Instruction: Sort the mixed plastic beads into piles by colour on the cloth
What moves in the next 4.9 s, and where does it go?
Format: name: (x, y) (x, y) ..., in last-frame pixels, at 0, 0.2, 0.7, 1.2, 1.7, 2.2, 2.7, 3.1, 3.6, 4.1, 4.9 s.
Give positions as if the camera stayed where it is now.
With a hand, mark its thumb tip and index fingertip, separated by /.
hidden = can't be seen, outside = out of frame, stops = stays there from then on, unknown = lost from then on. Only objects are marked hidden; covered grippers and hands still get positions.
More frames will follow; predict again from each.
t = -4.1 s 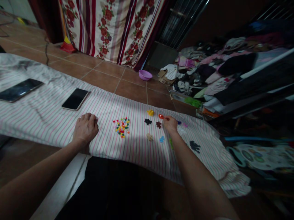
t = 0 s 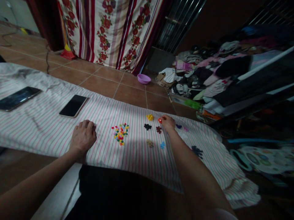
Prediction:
red bead: hidden hidden hidden hidden hidden (122, 136) (126, 134) (126, 134) (127, 134) (166, 124) (175, 123)
right hand: (162, 119)/(160, 119) (163, 119)/(160, 119) (143, 127)/(139, 124) (127, 139)/(122, 137) (123, 139)/(120, 136) (124, 139)/(121, 137) (128, 138)/(124, 133) (127, 136)/(124, 134) (127, 137)/(125, 135) (167, 126)/(165, 125) (176, 124)/(174, 124)

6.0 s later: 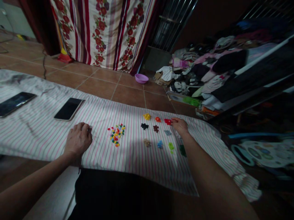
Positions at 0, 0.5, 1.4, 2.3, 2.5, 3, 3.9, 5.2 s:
orange bead: hidden hidden (117, 132) (119, 129) (124, 126) (140, 123) (160, 118) hidden

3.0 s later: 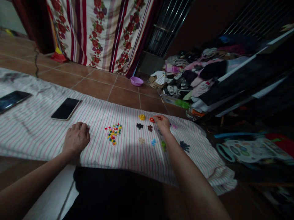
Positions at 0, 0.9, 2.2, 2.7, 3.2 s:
orange bead: (136, 123) (154, 119) hidden hidden hidden

